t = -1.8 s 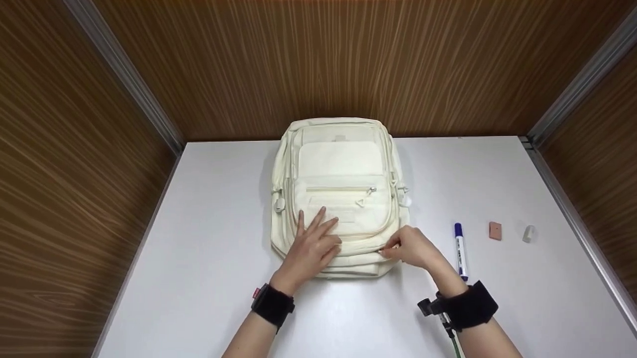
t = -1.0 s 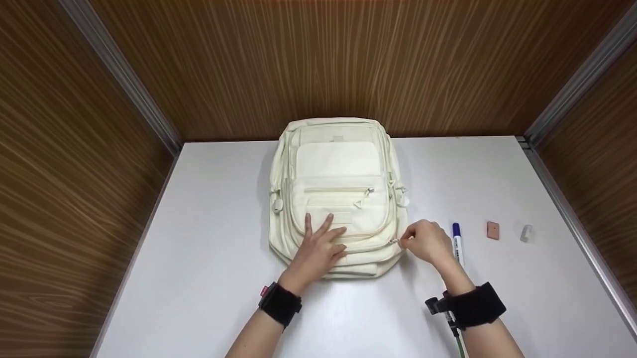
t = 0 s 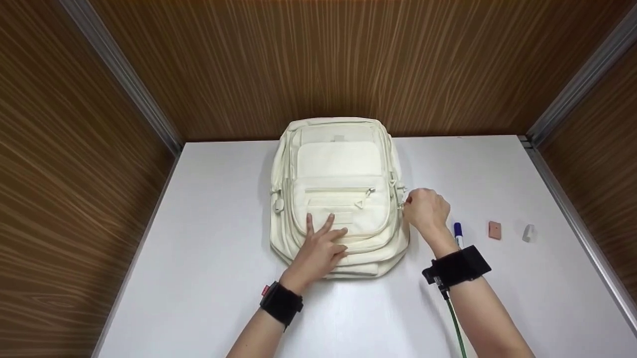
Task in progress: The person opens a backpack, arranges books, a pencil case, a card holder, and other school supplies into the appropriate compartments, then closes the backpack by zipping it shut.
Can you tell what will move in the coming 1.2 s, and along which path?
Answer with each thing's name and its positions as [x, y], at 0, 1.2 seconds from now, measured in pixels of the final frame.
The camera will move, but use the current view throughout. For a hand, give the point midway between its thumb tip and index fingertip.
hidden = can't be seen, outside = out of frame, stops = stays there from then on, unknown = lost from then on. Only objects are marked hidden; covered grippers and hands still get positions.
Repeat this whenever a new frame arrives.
right hand: [415, 204] [412, 170]

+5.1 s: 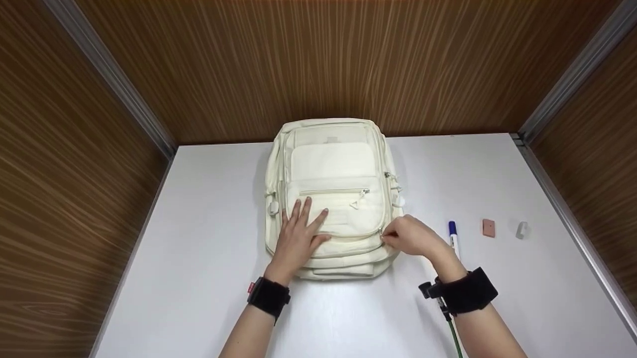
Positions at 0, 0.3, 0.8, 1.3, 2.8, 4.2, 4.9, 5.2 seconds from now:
right hand: [390, 240] [384, 245] [361, 249] [352, 244] [361, 236] [362, 235] [363, 233] [364, 228]

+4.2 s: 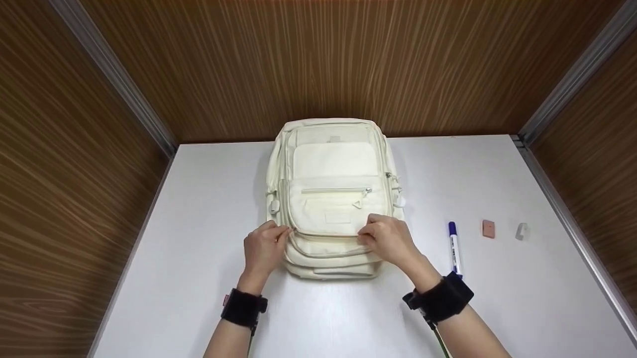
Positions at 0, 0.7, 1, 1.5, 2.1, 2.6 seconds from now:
left hand: [295, 226] [289, 212] [287, 206] [287, 192] [288, 188] [298, 195]
right hand: [363, 235] [365, 232] [365, 228] [365, 228] [364, 225] [366, 217]

